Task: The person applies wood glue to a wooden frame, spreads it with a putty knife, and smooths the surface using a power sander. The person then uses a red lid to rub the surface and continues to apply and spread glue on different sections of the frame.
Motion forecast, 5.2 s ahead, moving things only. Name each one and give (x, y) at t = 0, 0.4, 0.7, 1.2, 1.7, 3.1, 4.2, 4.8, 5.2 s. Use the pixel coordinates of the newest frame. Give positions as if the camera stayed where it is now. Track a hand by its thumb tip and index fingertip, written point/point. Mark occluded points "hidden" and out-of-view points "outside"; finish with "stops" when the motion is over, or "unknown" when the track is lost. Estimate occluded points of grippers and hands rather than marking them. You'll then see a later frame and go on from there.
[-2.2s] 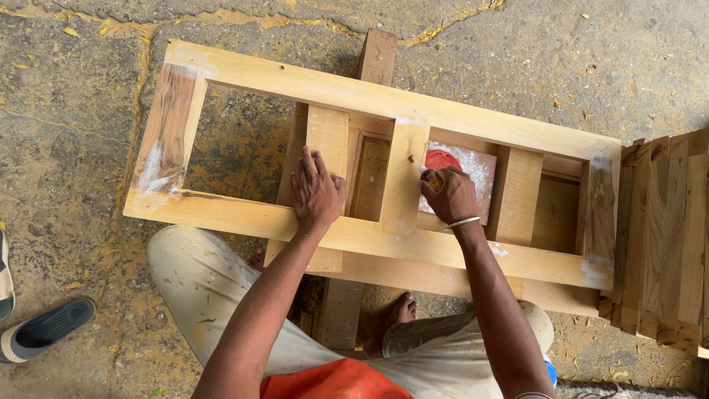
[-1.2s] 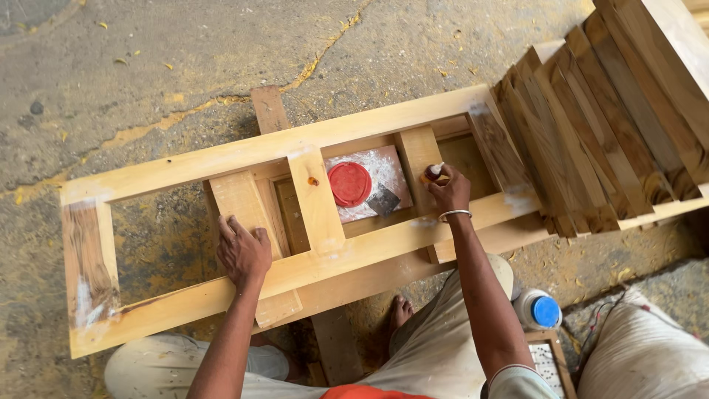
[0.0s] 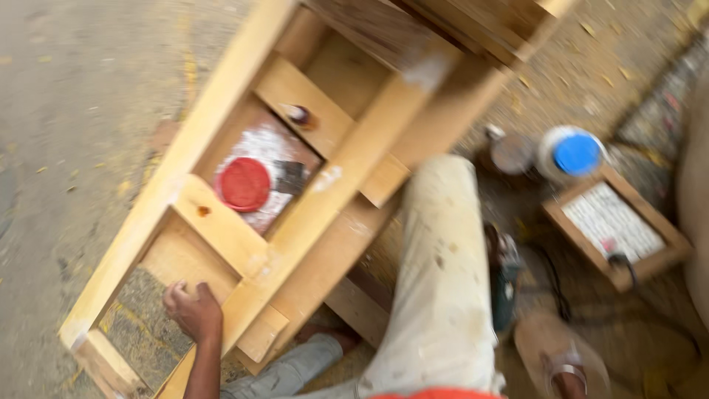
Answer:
left hand: (199, 287)/(182, 289) (175, 286)/(154, 285) (179, 286)/(158, 286) (188, 284)/(169, 284) (171, 289)/(146, 290) (177, 288)/(153, 290) stops
right hand: (522, 286)/(523, 291) (531, 281)/(533, 290) (543, 273)/(543, 285) (503, 145)/(506, 163) (359, 17)/(365, 19) (333, 18)/(326, 16) (344, 17)/(335, 17) (335, 21)/(335, 20) (341, 31)/(327, 30)

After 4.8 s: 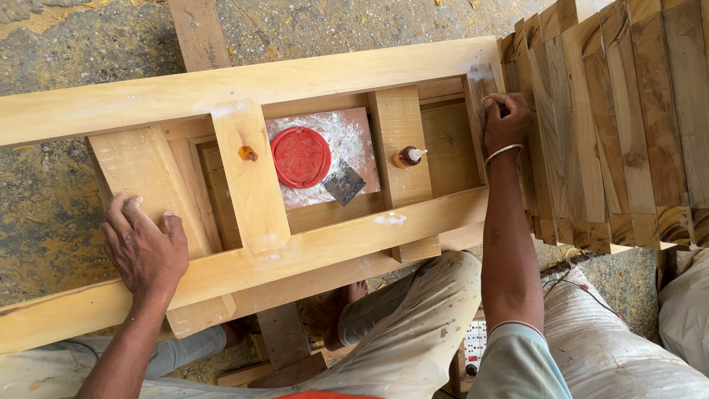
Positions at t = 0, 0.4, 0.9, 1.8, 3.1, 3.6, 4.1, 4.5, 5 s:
right hand: (489, 100)/(490, 99) (490, 114)/(483, 103) (483, 115)/(498, 101) (486, 108)/(492, 103) (507, 117)/(497, 97) (496, 119)/(492, 90) (478, 120)/(503, 93) (465, 125)/(502, 88) (471, 123)/(506, 86)

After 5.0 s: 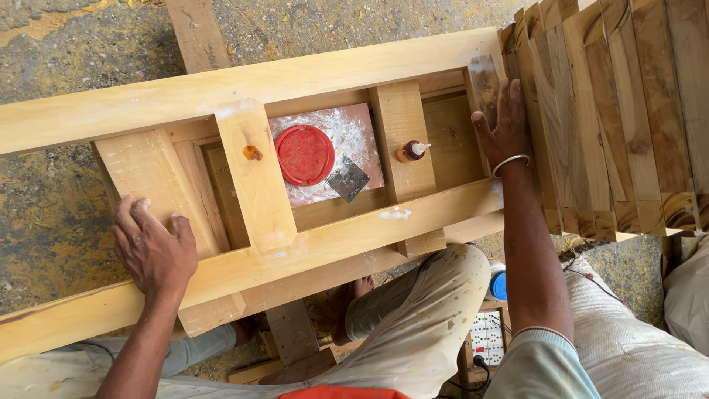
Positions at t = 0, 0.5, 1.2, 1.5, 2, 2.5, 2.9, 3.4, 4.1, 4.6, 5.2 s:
small amber glue bottle with white nozzle: (411, 151) (411, 151) (411, 151) (411, 151) (465, 140) (509, 122) stops
right hand: (472, 116)/(506, 77) (465, 113)/(507, 82) (490, 118)/(495, 114) (418, 170)/(434, 139) (446, 144)/(452, 132) (505, 128)/(511, 128) (505, 126)/(511, 126) stops

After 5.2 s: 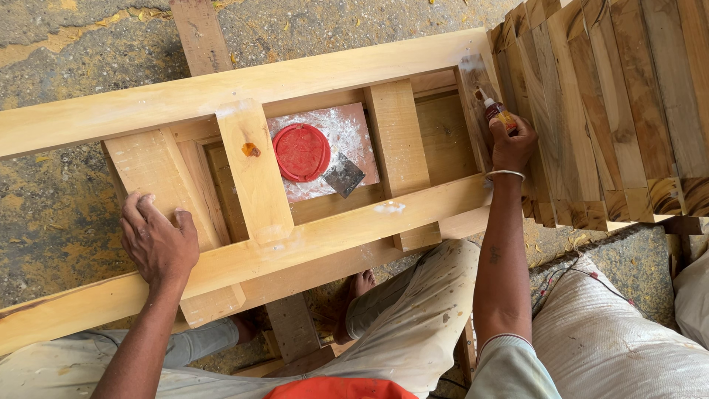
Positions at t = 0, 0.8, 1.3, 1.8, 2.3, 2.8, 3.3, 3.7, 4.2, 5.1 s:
small amber glue bottle with white nozzle: (498, 115) (500, 115) (499, 115) (505, 108) (452, 210) (411, 241) (391, 243) (378, 274) (386, 295) (343, 210)
tiny white nozzle cap: hidden hidden hidden hidden hidden hidden hidden (344, 245) (365, 273) hidden
left hand: (178, 213)/(147, 196) (178, 211)/(145, 196) (177, 211)/(146, 194) (178, 208)/(143, 194) (194, 207)/(163, 194) (244, 181)/(249, 179) (236, 186)/(229, 183) (338, 253)/(341, 237) (366, 284)/(369, 266) (367, 221)/(357, 209)
right hand: (494, 119)/(501, 117) (497, 119)/(503, 118) (497, 120)/(502, 121) (505, 115)/(510, 104) (446, 224)/(454, 206) (406, 257)/(409, 236) (388, 264)/(391, 242) (380, 303)/(383, 278) (389, 326)/(395, 298) (449, 171)/(496, 154)

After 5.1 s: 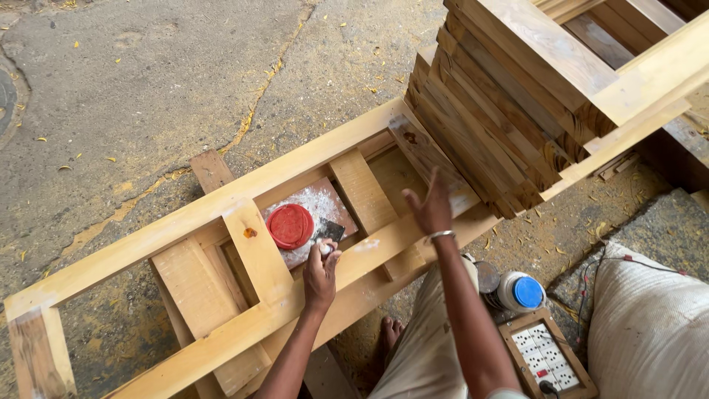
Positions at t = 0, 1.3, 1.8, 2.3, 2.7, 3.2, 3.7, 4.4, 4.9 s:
small amber glue bottle with white nozzle: (325, 252) (324, 241) (324, 240) (326, 240) (334, 238) (333, 310) (361, 347) (367, 376) (364, 388)
tiny white nozzle cap: hidden hidden hidden hidden hidden hidden (359, 328) (349, 365) (341, 372)
left hand: (337, 249)/(330, 245) (335, 239)/(327, 234) (335, 239)/(327, 232) (341, 239)/(328, 231) (350, 240)/(334, 228) (351, 316)/(333, 291) (373, 361)/(356, 312) (346, 372)/(345, 354) (341, 369)/(341, 357)
right hand: (402, 194)/(435, 168) (416, 137)/(433, 104) (425, 131)/(424, 118) (427, 143)/(437, 127) (427, 217)/(432, 201) (379, 295)/(373, 290) (354, 366)/(360, 335) (353, 390)/(362, 356) outside/(359, 368)

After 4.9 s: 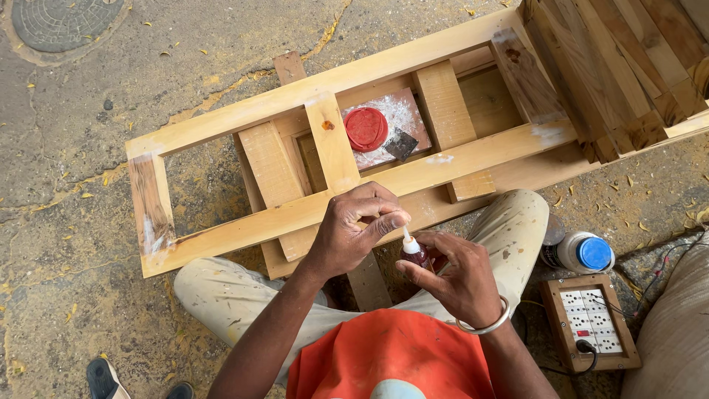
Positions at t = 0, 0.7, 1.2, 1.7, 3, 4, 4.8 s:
small amber glue bottle with white nozzle: (417, 255) (402, 251) (323, 246) (304, 249) (371, 266) (455, 275) (488, 258)
tiny white nozzle cap: (403, 225) (393, 219) (287, 250) (265, 258) (361, 271) (486, 299) (520, 263)
left hand: (405, 218)/(403, 215) (409, 261)/(411, 243) (332, 253)/(320, 226) (311, 257)/(300, 230) (389, 279)/(377, 246) (459, 290)/(431, 210) (447, 272)/(438, 221)
right hand: (402, 270)/(414, 239) (410, 283)/(413, 214) (471, 275)/(468, 221) (472, 290)/(473, 237) (399, 301)/(414, 248) (448, 291)/(455, 263) (476, 269)/(491, 248)

